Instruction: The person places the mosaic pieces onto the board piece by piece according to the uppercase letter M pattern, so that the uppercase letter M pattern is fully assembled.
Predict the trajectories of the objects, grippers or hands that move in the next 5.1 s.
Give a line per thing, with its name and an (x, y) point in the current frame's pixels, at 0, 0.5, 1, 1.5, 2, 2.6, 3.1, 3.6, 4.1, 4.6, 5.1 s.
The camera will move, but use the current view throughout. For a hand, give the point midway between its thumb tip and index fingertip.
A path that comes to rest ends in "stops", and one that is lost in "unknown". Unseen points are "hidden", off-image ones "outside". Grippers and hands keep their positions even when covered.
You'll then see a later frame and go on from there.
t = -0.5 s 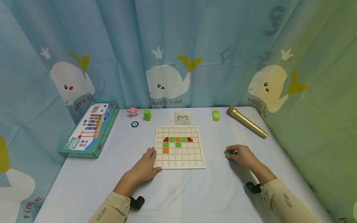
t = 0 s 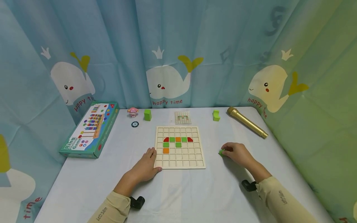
green square mosaic tile: (221, 152) (218, 150) (215, 148) (211, 147) (206, 146) (198, 145) (194, 145) (191, 144) stops
right hand: (229, 151) (226, 149) (223, 147) (219, 145) (214, 144) (207, 143) (202, 143) (199, 142) (198, 143) (198, 144) (202, 144)

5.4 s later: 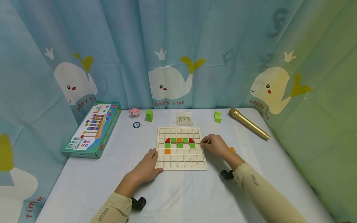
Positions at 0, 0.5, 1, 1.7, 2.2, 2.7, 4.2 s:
orange square mosaic tile: (233, 149) hidden hidden hidden hidden hidden (225, 148)
right hand: (208, 145) (218, 146) (224, 147) (231, 151) (235, 150) (238, 150) (231, 148)

